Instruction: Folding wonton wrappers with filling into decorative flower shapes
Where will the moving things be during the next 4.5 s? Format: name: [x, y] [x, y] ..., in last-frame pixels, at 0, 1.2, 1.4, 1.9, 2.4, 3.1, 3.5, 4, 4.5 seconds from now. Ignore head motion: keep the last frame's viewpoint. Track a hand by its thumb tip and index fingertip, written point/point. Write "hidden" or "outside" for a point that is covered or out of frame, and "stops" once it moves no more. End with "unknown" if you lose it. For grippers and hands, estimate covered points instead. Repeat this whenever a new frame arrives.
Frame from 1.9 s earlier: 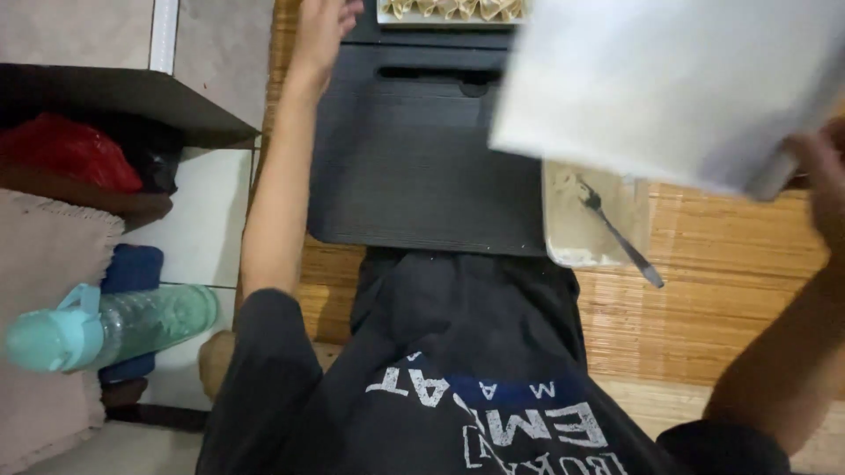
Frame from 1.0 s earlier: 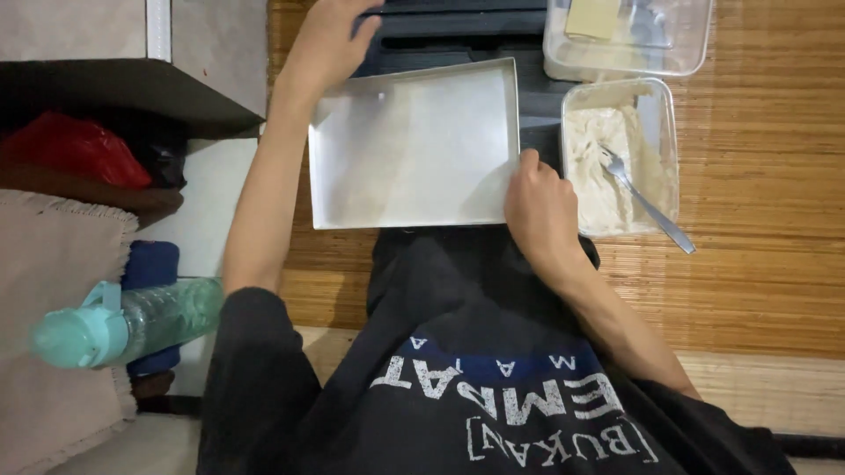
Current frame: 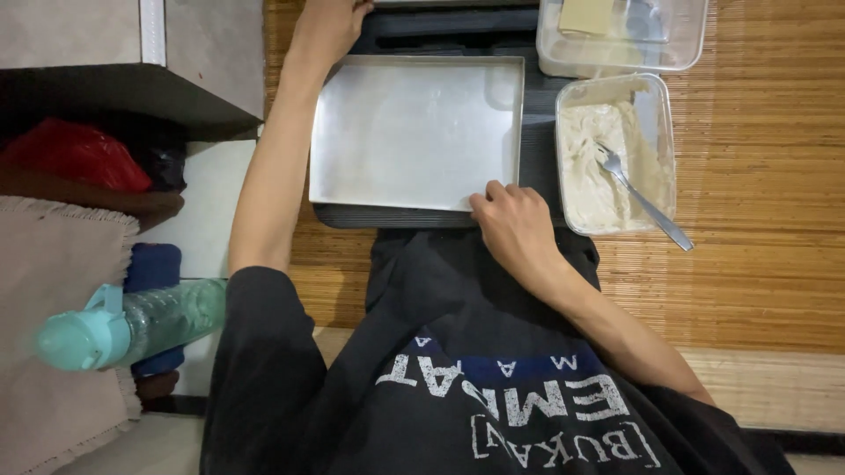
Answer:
metal tray of folded wontons: [449, 3] [430, 10] stops
square yellow wonton wrapper: [586, 15] [586, 15] [586, 15] [586, 15] [586, 15] [590, 8] outside [485, 154] [437, 180]
metal fork: [642, 198] [642, 198] [642, 198] [642, 198] [642, 198] [642, 198] [642, 198] [642, 198] [649, 175]
left hand: [366, 8]/[362, 2] [341, 35]/[342, 7] [327, 61]/[325, 39] [344, 90]/[346, 71] [358, 84]/[358, 55] [361, 94]/[362, 71] [354, 114]/[351, 87] [381, 167]/[390, 129] [416, 144]/[462, 113]
right hand: [482, 210]/[486, 209] [502, 209]/[498, 212] [499, 207]/[499, 209] [479, 217]/[491, 195] [598, 26]/outside [607, 17]/outside outside [512, 144]/[519, 108] [563, 198]/[575, 157]

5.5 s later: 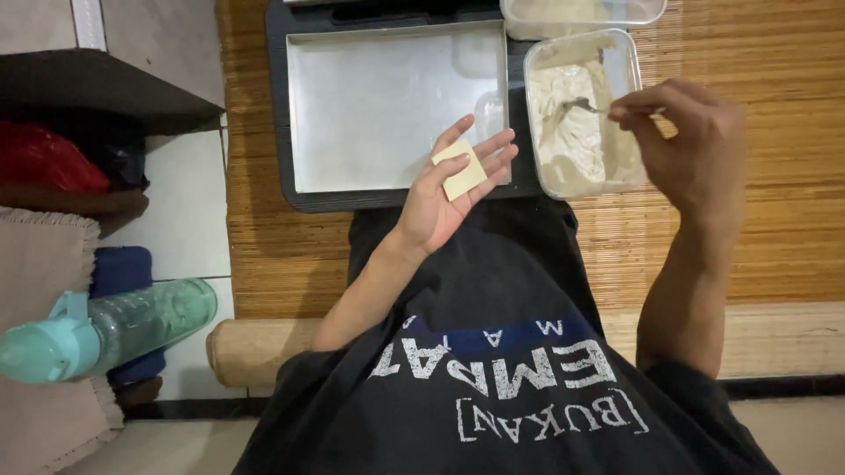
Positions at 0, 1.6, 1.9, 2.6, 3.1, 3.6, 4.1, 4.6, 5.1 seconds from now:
square yellow wonton wrapper: [459, 169] [512, 124] [507, 129] [503, 132] [508, 136] [508, 133] [513, 116] [512, 112] [503, 108]
metal fork: [621, 110] hidden [674, 104] [689, 110] [622, 110] [633, 108] [697, 80] [711, 80] [623, 98]
left hand: [463, 164]/[472, 117] [485, 108]/[520, 65] [477, 108]/[523, 61] [476, 116]/[515, 69] [484, 119]/[529, 69] [484, 116]/[528, 70] [488, 121]/[515, 68] [487, 125]/[511, 83] [479, 128]/[505, 87]

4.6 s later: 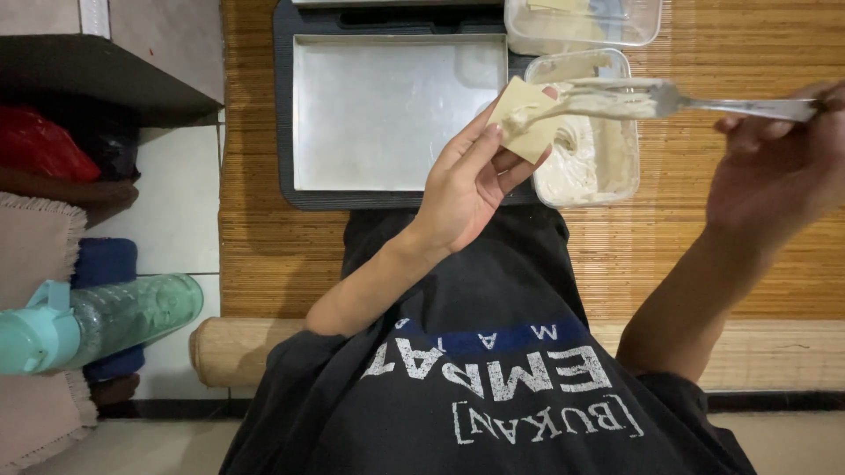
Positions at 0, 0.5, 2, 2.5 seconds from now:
metal fork: [706, 104] [626, 115] [703, 93] [703, 91]
left hand: [495, 132]/[520, 93] [488, 135]/[515, 96] [487, 136]/[501, 89] [492, 141]/[506, 90]
right hand: [830, 111]/[825, 94] [714, 119]/[719, 116] outside/[814, 110] outside/[817, 111]

